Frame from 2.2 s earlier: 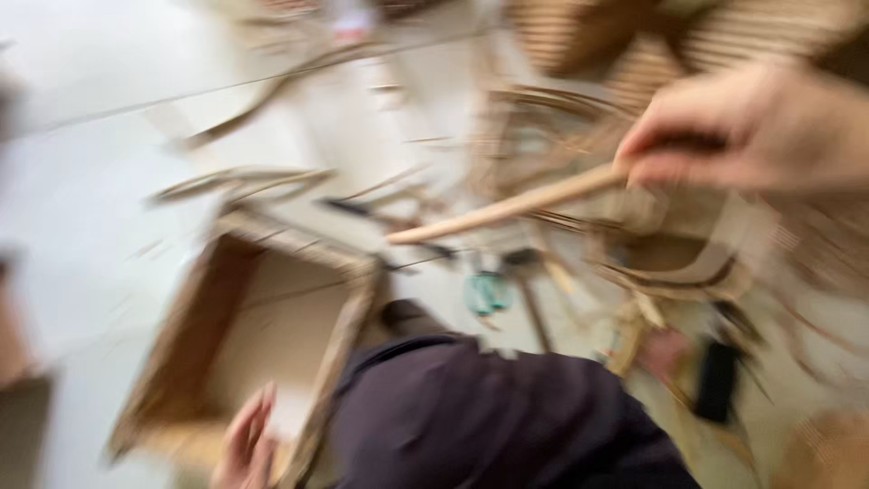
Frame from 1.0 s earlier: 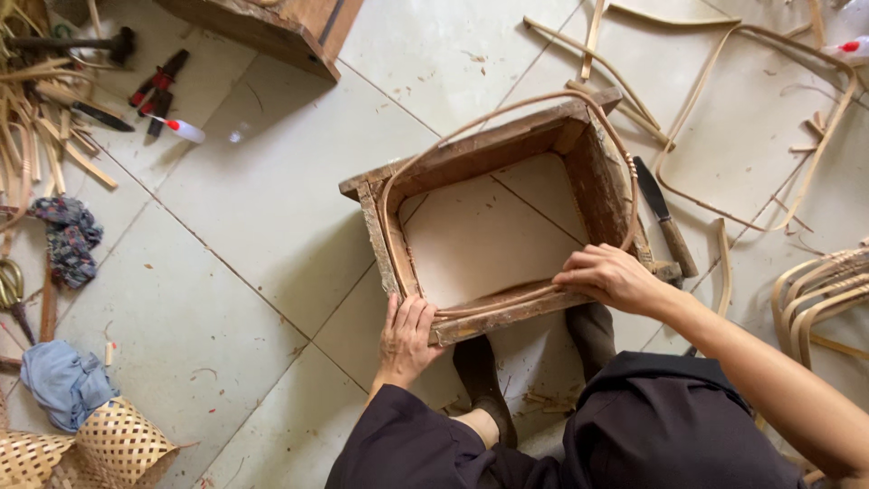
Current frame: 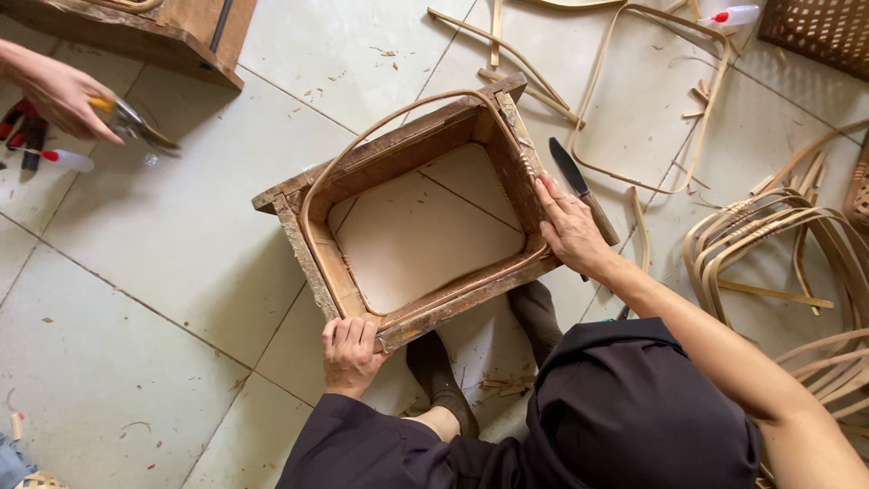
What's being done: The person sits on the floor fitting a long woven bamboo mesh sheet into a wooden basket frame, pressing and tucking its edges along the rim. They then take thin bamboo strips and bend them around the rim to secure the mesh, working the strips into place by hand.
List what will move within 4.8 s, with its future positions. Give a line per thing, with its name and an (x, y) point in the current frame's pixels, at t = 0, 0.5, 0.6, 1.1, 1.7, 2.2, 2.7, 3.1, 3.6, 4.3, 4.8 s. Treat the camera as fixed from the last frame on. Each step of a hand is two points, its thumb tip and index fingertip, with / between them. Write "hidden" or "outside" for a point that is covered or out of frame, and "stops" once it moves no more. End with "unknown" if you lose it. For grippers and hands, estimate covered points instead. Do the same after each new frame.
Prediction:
wooden box mold frame: (418, 217) (412, 216) (414, 216) (416, 211) (416, 219) (418, 238) (418, 242) stops
bent bamboo rim hoop: (424, 206) (421, 207) (422, 205) (423, 203) (427, 216) (426, 229) (428, 240) (430, 244) (431, 251) (430, 258) (425, 260)
left hand: (400, 339)/(371, 317) (402, 343)/(374, 324) (403, 343)/(375, 325) (405, 332)/(378, 318) (418, 344)/(390, 333) (411, 357)/(390, 336) (321, 271)/(306, 273) (318, 254)/(296, 259) (312, 239)/(273, 220) (423, 193)/(420, 191) (419, 206)/(413, 198)
right hand: (542, 225)/(537, 178) (540, 243)/(534, 208) (548, 282)/(535, 238) (556, 255)/(539, 241) (552, 270)/(563, 261) (497, 194)/(478, 173) (432, 157)/(410, 151) (441, 172)/(418, 164) (440, 189)/(418, 181) (485, 155)/(460, 132) (506, 157)/(475, 125)

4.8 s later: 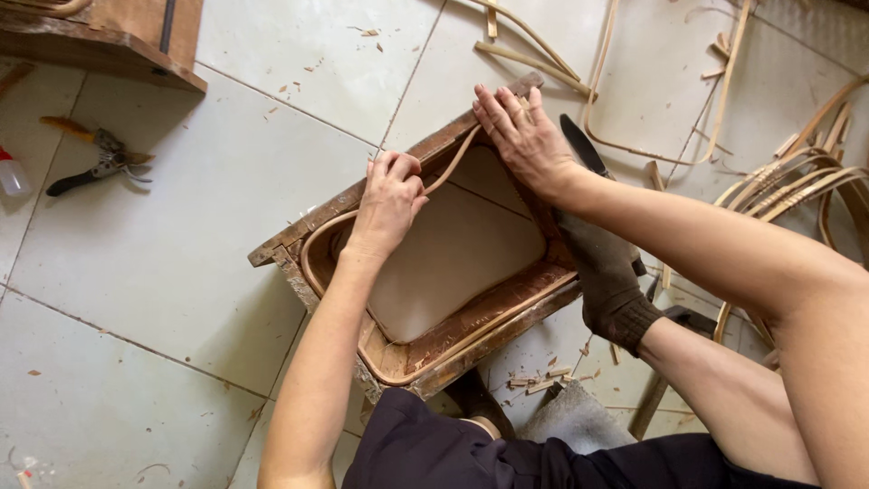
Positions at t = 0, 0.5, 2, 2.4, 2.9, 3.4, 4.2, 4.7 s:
wooden box mold frame: (428, 242) (426, 241) (431, 243) (430, 242) (430, 240) (434, 225) (445, 239) (456, 244)
bent bamboo rim hoop: (434, 255) (436, 252) (443, 245) (442, 248) (439, 246) (443, 227) (447, 235) (453, 253)
left hand: (423, 200)/(416, 192) (438, 181)/(424, 178) (314, 246)/(256, 253) (316, 261)/(251, 265) (355, 304)/(316, 288) (426, 361)/(406, 343) (330, 254)/(267, 231) (323, 239)/(297, 204)
right hand: (513, 135)/(476, 101) (509, 135)/(534, 123) (413, 190)/(400, 182) (404, 191)/(403, 143) (426, 177)/(400, 136) (677, 241)/(675, 209) (457, 180)/(435, 132) (429, 157)/(428, 120)

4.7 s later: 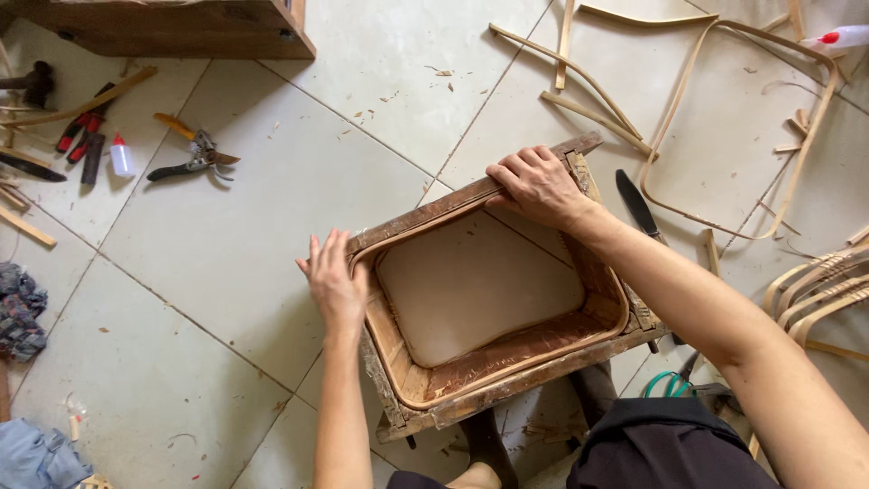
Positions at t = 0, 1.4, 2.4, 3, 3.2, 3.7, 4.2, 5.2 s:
wooden box mold frame: (496, 288) (399, 211) (440, 202) (445, 200) (432, 194) (423, 192) (471, 200) (478, 266)
bent bamboo rim hoop: (492, 292) (485, 265) stops
woven bamboo mesh loop: hidden outside outside outside hidden outside outside (533, 346)
woven bamboo mesh loop: hidden outside outside outside outside outside outside (147, 480)
left hand: (370, 261)/(353, 226) outside outside unknown
right hand: (483, 201)/(488, 166) (466, 274)/(463, 265) (521, 273)/(510, 260) (532, 267)/(514, 256) (532, 265)/(518, 255) (534, 259)/(523, 252) (594, 258)/(579, 256) (566, 261)/(540, 210)

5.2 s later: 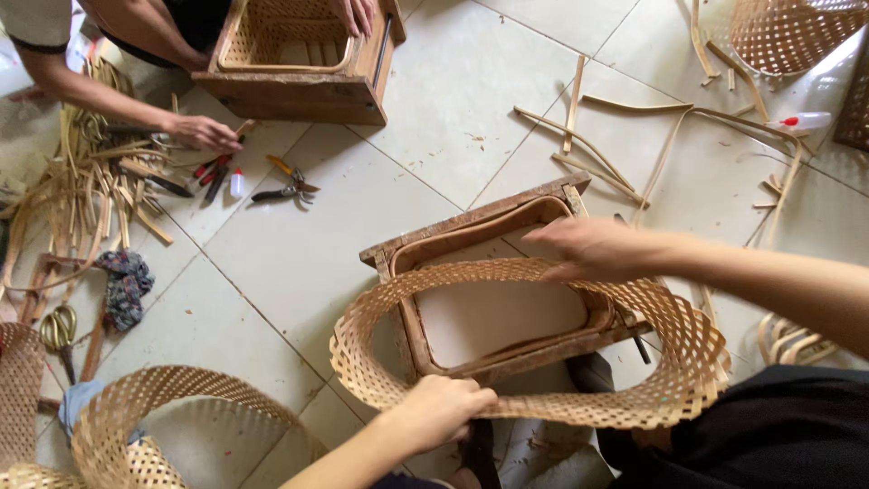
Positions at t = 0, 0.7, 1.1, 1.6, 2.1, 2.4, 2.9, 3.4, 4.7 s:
woven bamboo mesh loop: (530, 342) (521, 297) (521, 298) (511, 294) (415, 312) (470, 304) (507, 292) (500, 302) (504, 285)
left hand: (463, 433)/(485, 394) (480, 291)/(482, 247) (483, 283)/(479, 264) (478, 285)/(475, 261) (205, 392)/(215, 340) (329, 358)/(323, 322) (413, 337)/(398, 305) (417, 307)/(406, 318) (473, 295)/(474, 288)
right hand: (556, 272)/(539, 237) (510, 273)/(508, 255) (526, 297)/(505, 272) (514, 279)/(502, 273) (459, 284)/(432, 286) (500, 284)/(479, 278) (525, 280)/(506, 274) (496, 299)/(499, 297) (607, 294)/(610, 254)

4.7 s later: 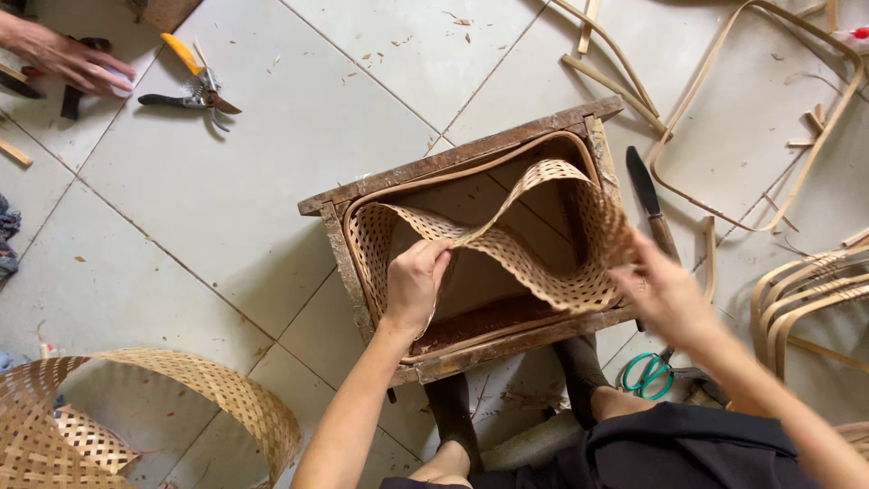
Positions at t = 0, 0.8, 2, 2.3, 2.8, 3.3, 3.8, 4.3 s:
wooden box mold frame: (475, 242) (475, 242) (479, 247) (479, 250) (485, 246) (483, 245) (477, 255) (476, 261)
woven bamboo mesh loop: (489, 244) (467, 246) (486, 247) (482, 254) (489, 251) (486, 252) (480, 260) (477, 265)
left hand: (448, 254)/(451, 245) (500, 289)/(494, 266) (492, 291)/(470, 237) (531, 361)/(512, 310) (384, 225)/(355, 174) (354, 225)/(342, 190) (458, 209)/(455, 197) (457, 203)/(452, 201)
right hand: (616, 266)/(628, 215) (584, 241)/(579, 210) (563, 160)/(553, 99) (568, 144)/(552, 99) (470, 203)/(465, 181) (463, 205)/(460, 194) (555, 174)/(554, 103) (571, 144)/(554, 107)

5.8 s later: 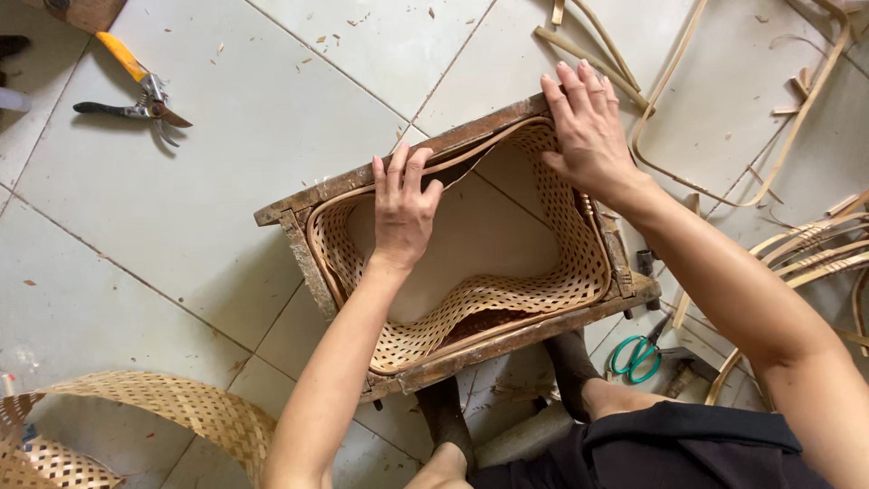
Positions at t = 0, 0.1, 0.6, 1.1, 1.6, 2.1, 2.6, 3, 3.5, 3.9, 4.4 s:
wooden box mold frame: (455, 244) (455, 246) (454, 240) (454, 240) (462, 237) (455, 239) (457, 240) (447, 245) (445, 251) stops
left hand: (428, 183)/(427, 196) (427, 184)/(427, 196) (459, 244)/(446, 211) (384, 241)/(349, 199) (326, 224)/(310, 190) (500, 367)/(479, 299) (500, 361)/(495, 324) (479, 246)/(444, 192) (447, 186)/(419, 142) (446, 186)/(418, 142) (442, 179)/(417, 142)
right hand: (542, 151)/(543, 75) (550, 145)/(543, 72) (506, 187)/(495, 161) (447, 223)/(440, 208) (448, 201)/(451, 196) (461, 302)/(448, 289) (467, 326)/(448, 317) (437, 249)/(425, 239) (425, 211)/(415, 198) (416, 205)/(434, 209) (415, 196)/(414, 189)

